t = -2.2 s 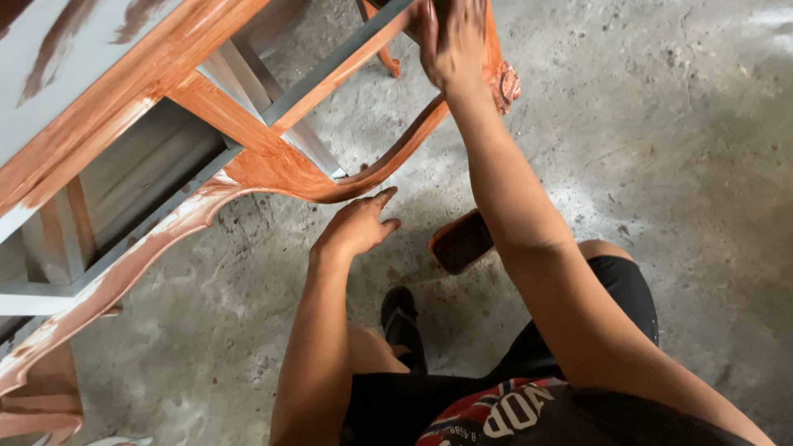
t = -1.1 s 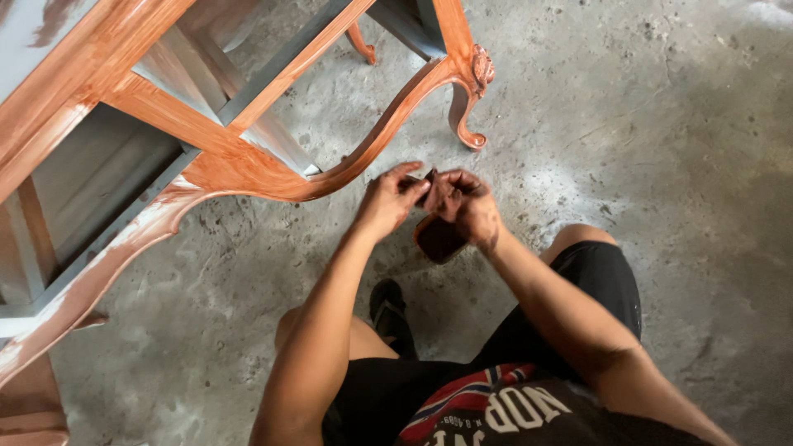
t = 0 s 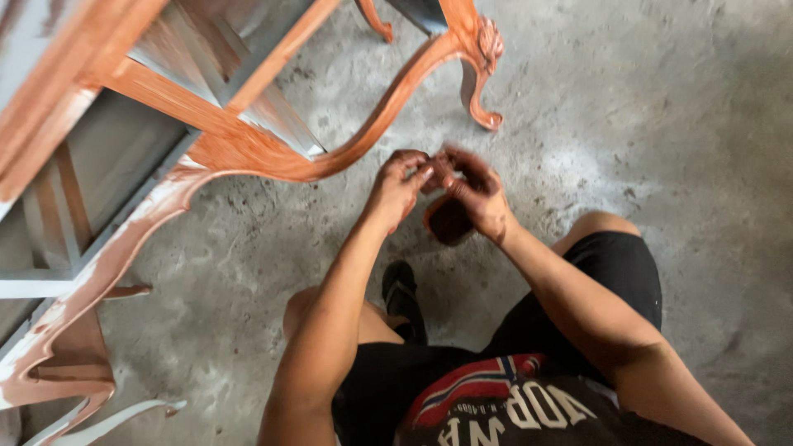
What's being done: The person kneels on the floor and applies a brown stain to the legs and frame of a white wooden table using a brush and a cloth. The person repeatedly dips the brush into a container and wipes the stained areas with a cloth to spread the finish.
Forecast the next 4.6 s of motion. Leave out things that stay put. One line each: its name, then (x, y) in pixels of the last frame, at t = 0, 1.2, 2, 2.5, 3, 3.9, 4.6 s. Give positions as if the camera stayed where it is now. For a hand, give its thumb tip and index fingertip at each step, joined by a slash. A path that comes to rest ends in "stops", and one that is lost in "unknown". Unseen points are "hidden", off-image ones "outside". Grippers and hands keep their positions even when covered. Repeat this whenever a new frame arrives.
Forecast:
brown stain-soaked cloth: (439, 171) (421, 167) (427, 143) (437, 161) (441, 153) (427, 161) hidden
left hand: (430, 166)/(429, 161) (421, 164)/(418, 148) (405, 151)/(404, 141) (430, 162)/(430, 148) (419, 155)/(407, 160) (425, 163)/(420, 145) (386, 140)/(364, 118)
right hand: (446, 180)/(444, 161) (418, 181)/(421, 160) (452, 149)/(435, 151) (445, 146)/(451, 148) (452, 150)/(452, 149) (441, 160)/(441, 150) unknown

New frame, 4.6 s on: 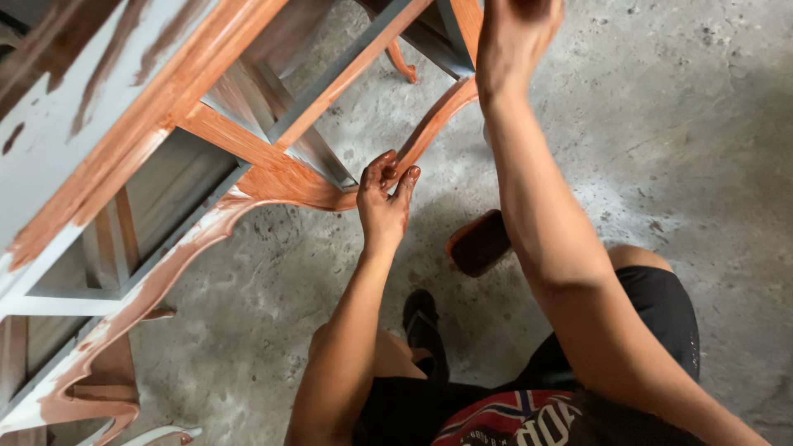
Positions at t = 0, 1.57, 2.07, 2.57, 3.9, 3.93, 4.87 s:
brown stain-soaked cloth: hidden hidden hidden hidden (510, 4) outside outside
left hand: (417, 173)/(396, 153) (401, 180)/(380, 162) (400, 181)/(380, 162) (404, 179)/(380, 158) outside outside outside

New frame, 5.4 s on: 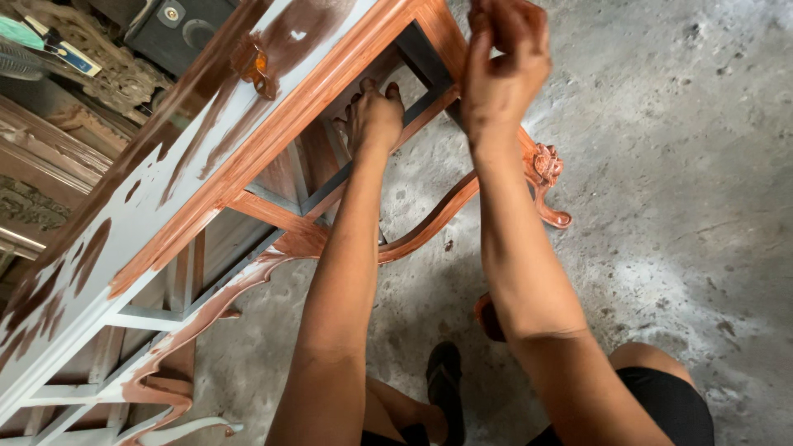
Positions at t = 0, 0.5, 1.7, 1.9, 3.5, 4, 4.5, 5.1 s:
brown stain-soaked cloth: (498, 22) (514, 99) (365, 89) (338, 87) (537, 180) (569, 186) (569, 218) (541, 213)
left hand: (393, 84)/(370, 80) (396, 82)/(370, 81) (400, 86)/(366, 77) (408, 89)/(382, 84) unknown
right hand: (488, 17)/outside (478, 106)/(485, 81) unknown

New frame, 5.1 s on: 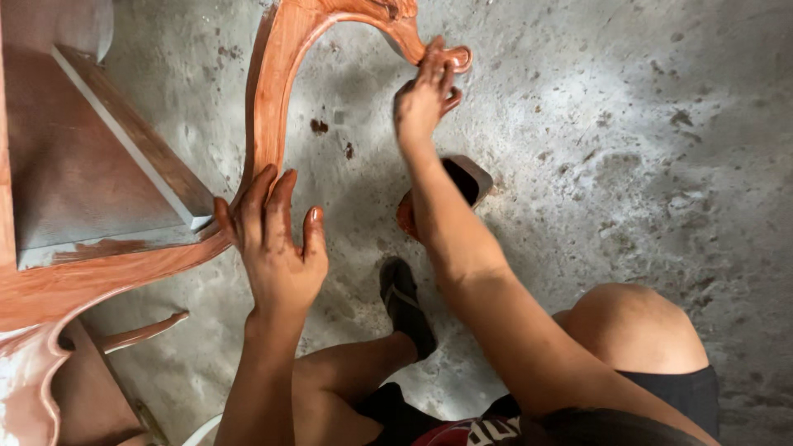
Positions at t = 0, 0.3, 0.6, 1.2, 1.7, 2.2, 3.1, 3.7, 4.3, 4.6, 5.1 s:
brown stain-soaked cloth: (434, 62) (458, 52) (461, 56) (416, 35) (465, 59) (468, 51) (423, 25) (417, 0) (404, 1) (357, 11) outside
left hand: (318, 208)/(293, 175) (324, 211)/(297, 174) (332, 217)/(305, 178) (340, 210)/(316, 173) (338, 215)/(313, 177) (342, 226)/(321, 183) (356, 214)/(337, 172) (362, 218)/(346, 174) (361, 218)/(341, 172) (323, 223)/(299, 183) (287, 229)/(243, 194)
right hand: (419, 91)/(439, 42) (465, 45)/(453, 49) (459, 71)/(454, 65) (415, 36)/(421, 26) (476, 60)/(471, 57) (470, 54)/(459, 50) (431, 25)/(427, 12) (427, 2)/outside (401, 5)/outside (374, 15)/outside unknown

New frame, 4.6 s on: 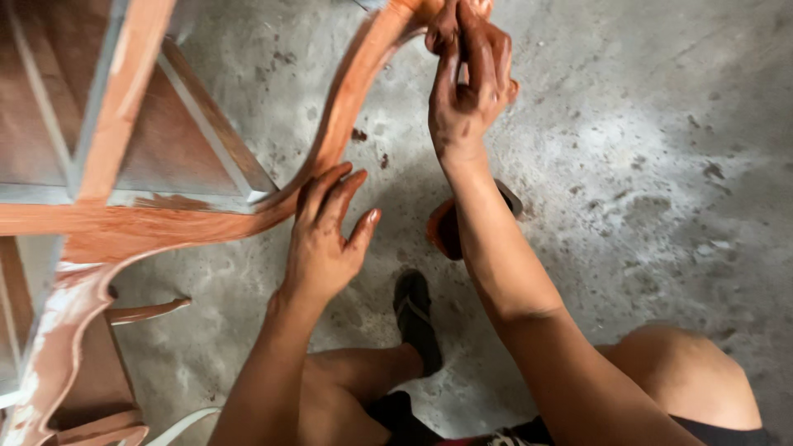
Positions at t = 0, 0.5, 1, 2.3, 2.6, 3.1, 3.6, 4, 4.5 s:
brown stain-soaked cloth: (446, 31) outside outside (418, 51) hidden hidden hidden (516, 109) (521, 91)
left hand: (377, 215)/(363, 174) (350, 213)/(321, 172) (325, 220)/(295, 176) (351, 222)/(324, 177) (341, 228)/(307, 181) (289, 254)/(245, 214) (296, 254)/(252, 214) (352, 255)/(326, 214) (400, 247)/(391, 203)

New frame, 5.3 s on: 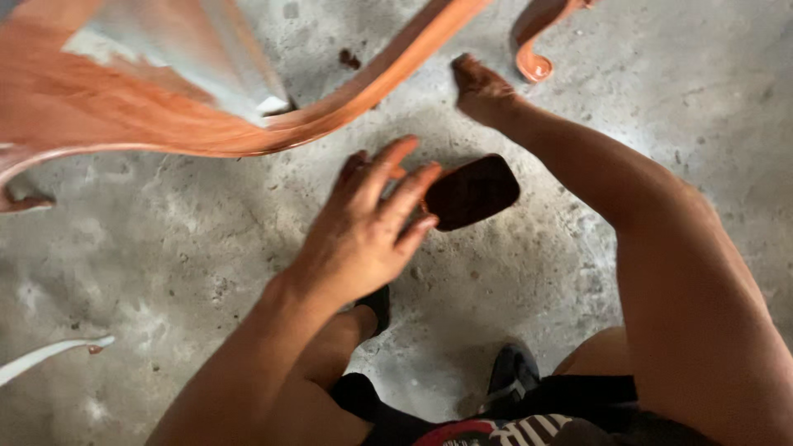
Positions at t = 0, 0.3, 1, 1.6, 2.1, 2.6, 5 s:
brown stain-soaked cloth: (466, 68) (511, 76) (503, 110) (181, 64) outside (22, 156) outside
left hand: (440, 226)/(434, 166) (440, 243)/(434, 180) (330, 365)/(305, 326) (253, 303)/(233, 285) (238, 311)/(215, 292) (203, 345)/(181, 324) (201, 325)/(181, 308)
right hand: (498, 89)/(497, 92) (521, 98)/(522, 98) (510, 108)/(501, 104) (201, 81)/(164, 52) (5, 212)/outside (62, 165)/outside outside

